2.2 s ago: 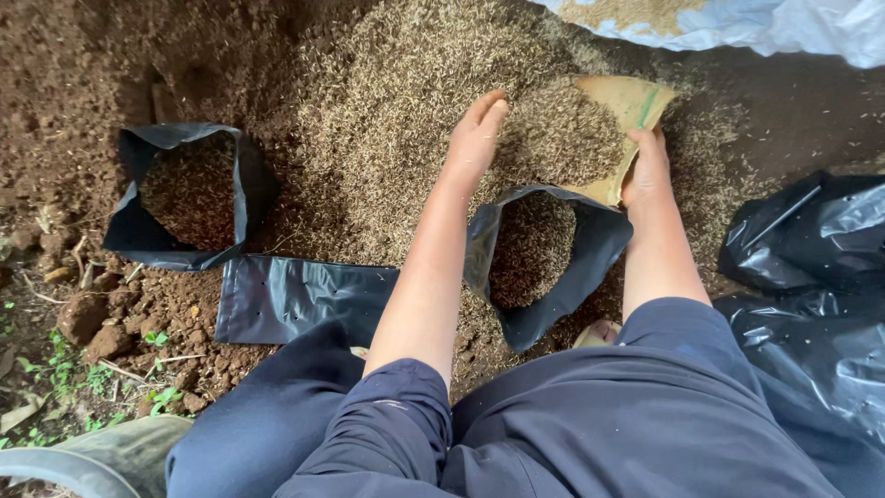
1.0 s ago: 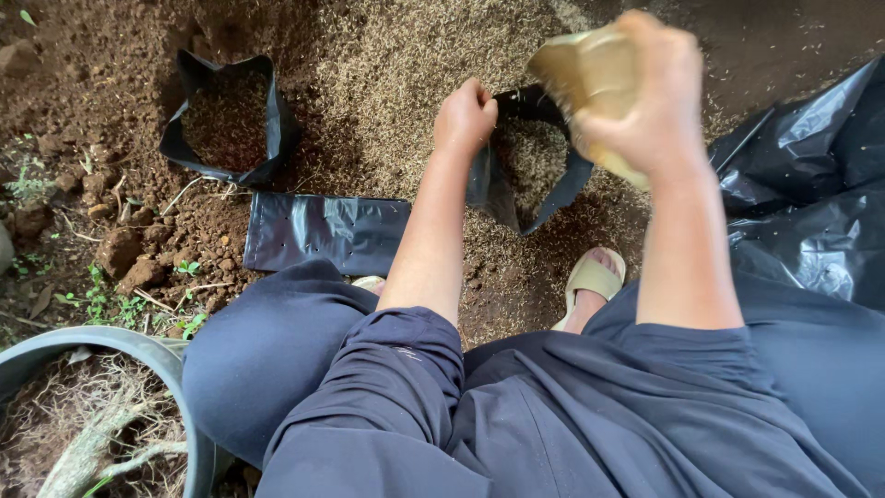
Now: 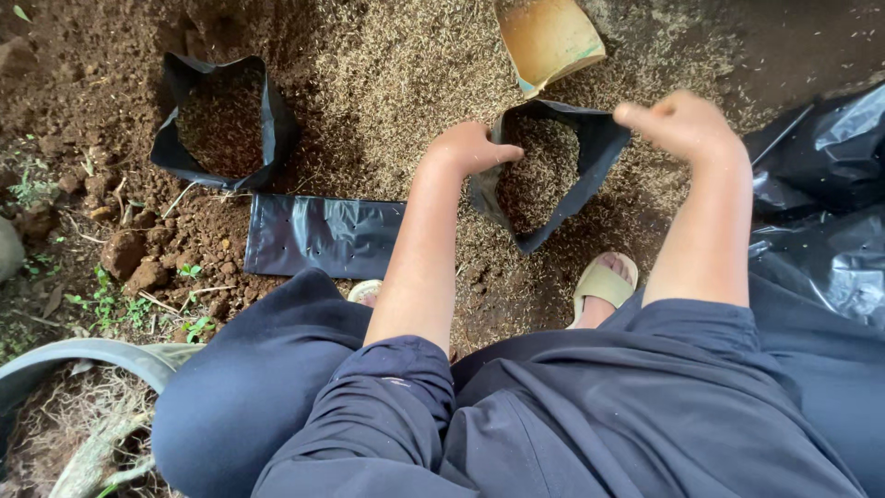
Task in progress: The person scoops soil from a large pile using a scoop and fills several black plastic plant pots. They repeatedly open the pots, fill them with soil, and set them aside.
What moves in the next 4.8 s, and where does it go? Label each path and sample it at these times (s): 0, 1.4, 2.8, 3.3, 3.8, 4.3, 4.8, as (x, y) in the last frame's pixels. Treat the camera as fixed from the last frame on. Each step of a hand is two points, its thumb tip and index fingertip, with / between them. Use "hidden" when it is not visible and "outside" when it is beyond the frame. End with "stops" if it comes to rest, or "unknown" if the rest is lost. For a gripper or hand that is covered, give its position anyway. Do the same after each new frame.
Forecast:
black plastic planting bag: (545, 172) (82, 277) (126, 286) stops
black plastic planting bag: (221, 122) (221, 122) (82, 182) (83, 177) (83, 173) stops
stack of flat black plastic bags: (326, 237) (326, 237) (326, 237) (326, 237) (326, 237) (320, 254) (456, 165)
left hand: (513, 157)/(491, 154) outside outside outside unknown
right hand: (618, 116)/(646, 128) (140, 273)/(179, 271) (102, 129)/(130, 133) (95, 191)/(142, 156) (183, 203)/(196, 176) (337, 241)/(336, 222) (449, 164)/(449, 152)

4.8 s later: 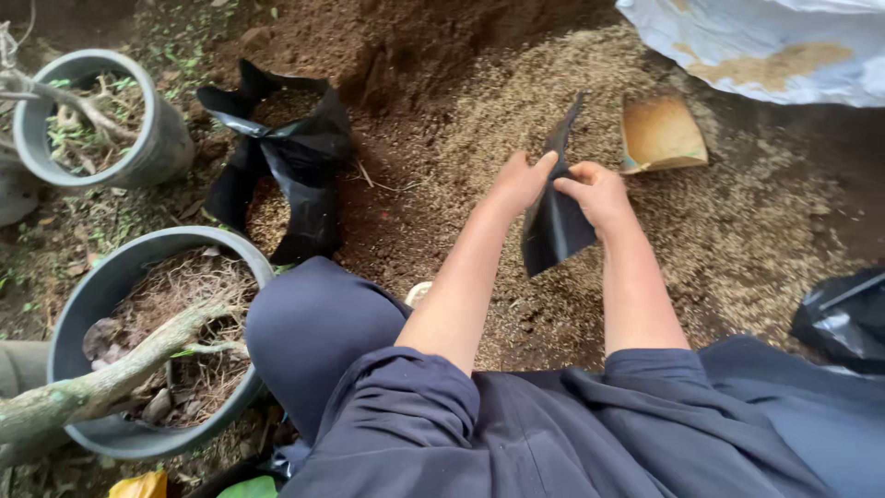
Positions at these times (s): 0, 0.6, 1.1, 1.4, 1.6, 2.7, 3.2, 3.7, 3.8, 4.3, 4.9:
stack of flat black plastic bags: (556, 194) (546, 205) (523, 181) (521, 184) (530, 180) (521, 205) (431, 214) (444, 203) stops
black plastic planting bag: hidden hidden hidden hidden hidden (581, 158) (556, 181) (602, 166) (597, 173) (569, 193) (570, 191)
left hand: (550, 152)/(532, 154) (534, 174)/(547, 176) (520, 174)/(525, 170) (523, 181)/(524, 177) (528, 179)/(529, 174) (480, 179)/(482, 178) (415, 219)/(383, 209) (589, 167)/(587, 162) (589, 163)/(591, 165) (577, 170)/(579, 168) (554, 166)/(548, 165)
right hand: (556, 183)/(558, 176) (549, 186)/(558, 172) (531, 210)/(537, 182) (532, 195)/(539, 186) (555, 189)/(556, 186) (625, 166)/(623, 168) (593, 160)/(587, 154) (600, 160)/(593, 153) (598, 163)/(595, 154) (589, 166)/(593, 159) (587, 178)/(590, 167)

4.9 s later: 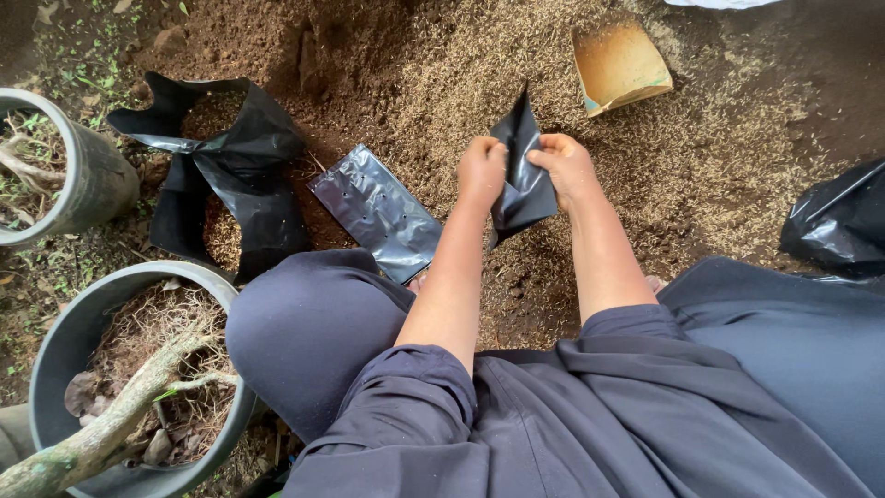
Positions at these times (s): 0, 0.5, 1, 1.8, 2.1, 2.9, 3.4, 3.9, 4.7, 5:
black plastic planting bag: (520, 169) (524, 172) (526, 187) (541, 141) (523, 137) (558, 117) (533, 117) (549, 81) (574, 75) (562, 92)
left hand: (498, 145)/(494, 145) (498, 141)/(482, 135) (493, 142)/(489, 140) (479, 114)/(507, 132) (492, 131)/(500, 110) (536, 128)/(533, 122) (501, 127)/(500, 131) (525, 156)/(507, 151) (509, 166)/(505, 147) (472, 89)/(487, 106)
right hand: (533, 153)/(536, 139) (555, 158)/(540, 140) (557, 142)/(560, 142) (565, 122)/(554, 111) (577, 151)/(549, 132) (542, 136)/(539, 127) (564, 130)/(560, 131) (540, 150)/(541, 145) (552, 161)/(554, 151) (577, 156)/(585, 140)

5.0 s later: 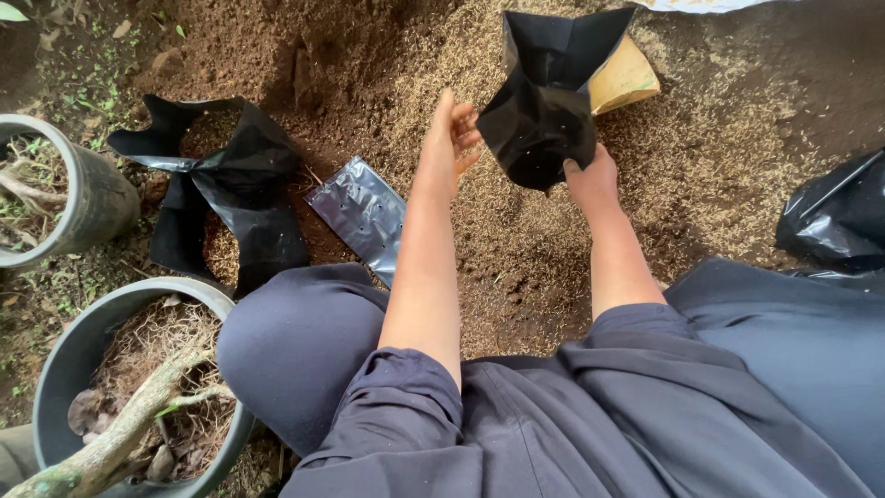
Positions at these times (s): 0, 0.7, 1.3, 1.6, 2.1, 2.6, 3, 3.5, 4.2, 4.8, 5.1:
black plastic planting bag: (550, 100) (498, 143) (529, 142) (518, 146) (527, 154) (534, 166) (537, 172) (538, 143) (555, 151) (556, 143) (548, 159)
left hand: (461, 98)/(477, 115) (440, 105)/(443, 107) (515, 172)/(481, 119) (482, 160)/(484, 152) (457, 167)/(454, 145) (484, 164)/(477, 145) (487, 165)/(480, 143) (484, 148)/(479, 118) (497, 153)/(499, 139) (504, 162)/(502, 127) (498, 131)/(496, 108)
right hand: (568, 161)/(575, 145) (563, 179)/(567, 138) (559, 126)/(567, 112) (543, 136)/(551, 121) (596, 155)/(599, 146) (579, 146)/(582, 138) (562, 150)/(585, 165) (513, 138)/(512, 155) (608, 102)/(576, 101) (612, 102)/(571, 105) (560, 123)/(545, 126)

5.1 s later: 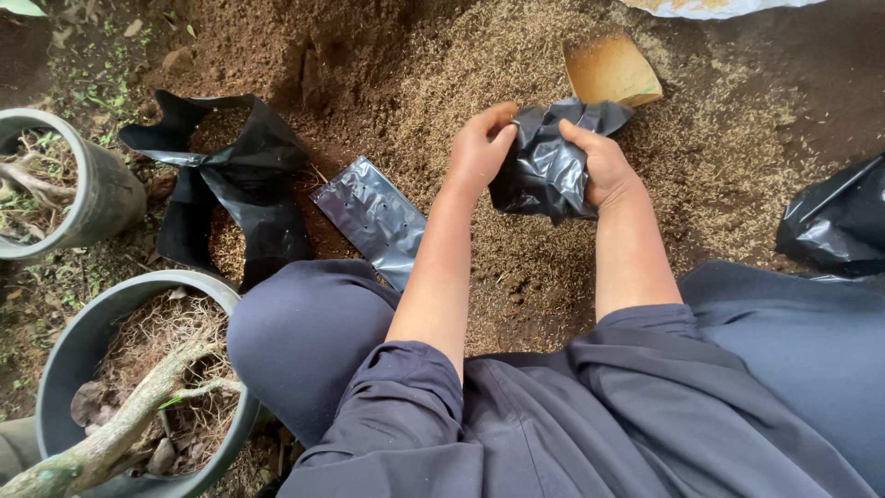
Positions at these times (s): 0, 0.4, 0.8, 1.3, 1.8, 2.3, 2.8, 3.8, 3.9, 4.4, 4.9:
tan plastic scoop: (611, 71) (611, 71) (611, 71) (611, 71) (611, 71) (611, 71) (611, 71) (628, 102) (652, 109) (649, 148) (640, 187)
black plastic planting bag: (553, 158) (547, 151) (597, 125) (540, 142) (524, 135) (532, 155) (582, 138) (486, 64) stops
left hand: (505, 129)/(503, 106) (497, 146)/(484, 125) (481, 154)/(488, 138) (487, 109)/(485, 118) (474, 121)/(470, 122) (494, 124)/(473, 98) (534, 127)/(505, 103) (435, 131)/(453, 132) (421, 148)/(443, 144) (498, 173)/(470, 174) (593, 155)/(575, 143)
right hand: (566, 122)/(551, 125) (589, 112)/(566, 112) (588, 108)/(573, 104) (513, 192)/(508, 173) (595, 117)/(538, 112) (590, 112)/(561, 111) (535, 144)/(526, 142) (621, 130)/(624, 132) (644, 143)/(652, 134) (675, 175)/(699, 114) (644, 211)/(666, 184)

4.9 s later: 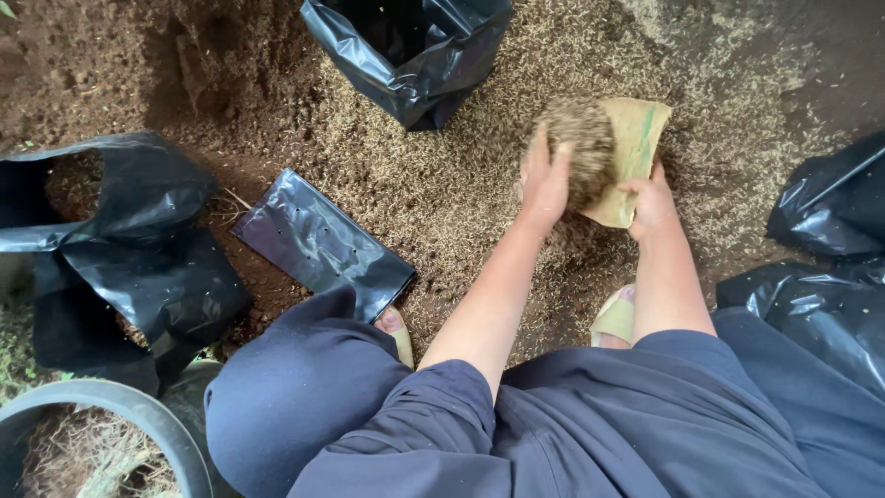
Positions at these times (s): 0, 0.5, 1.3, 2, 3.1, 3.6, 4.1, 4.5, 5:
tan plastic scoop: (618, 159) (631, 105) (538, 150) (531, 140) (616, 171) (608, 159) (508, 156) (431, 200) (645, 145)
black plastic planting bag: (407, 53) (391, 48) (456, 200) (439, 198) (441, 202) (428, 205) stops
left hand: (563, 142)/(538, 121) (380, 61)/(283, 56) (415, 165)/(389, 125) (402, 165)/(362, 141) (410, 107)/(382, 76) (419, 174)/(367, 115) (388, 203)/(348, 150) (388, 202)/(345, 155) (386, 202)/(350, 161)
right hand: (624, 186)/(646, 146) (640, 138)/(628, 108) (562, 171)/(585, 94) (539, 148)/(580, 81) (607, 192)/(629, 169) (603, 180)/(618, 169) (535, 172)/(555, 101) (457, 197)/(450, 144) (643, 165)/(657, 160)

